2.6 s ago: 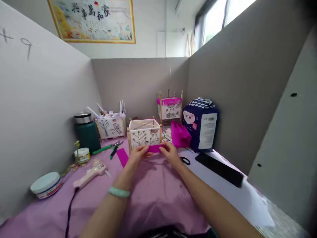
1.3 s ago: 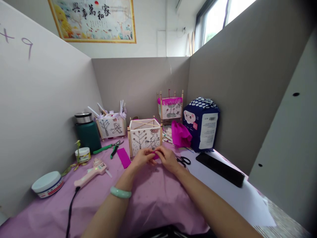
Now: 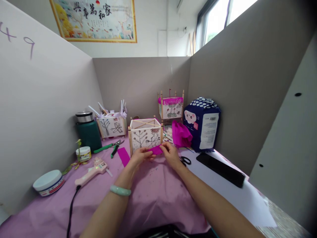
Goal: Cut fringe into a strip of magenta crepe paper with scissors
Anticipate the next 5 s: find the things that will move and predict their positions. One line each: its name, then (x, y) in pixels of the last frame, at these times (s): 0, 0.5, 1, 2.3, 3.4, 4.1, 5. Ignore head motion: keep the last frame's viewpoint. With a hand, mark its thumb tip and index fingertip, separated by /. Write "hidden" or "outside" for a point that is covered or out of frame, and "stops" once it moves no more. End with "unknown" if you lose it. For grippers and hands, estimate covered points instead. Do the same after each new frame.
black-handled scissors: (183, 160) (183, 160) (183, 160) (180, 161) (165, 156) stops
right hand: (161, 146)/(161, 148) (160, 148)/(159, 150) (161, 146)/(159, 149) (186, 164)/(183, 161) (163, 164)/(160, 152) stops

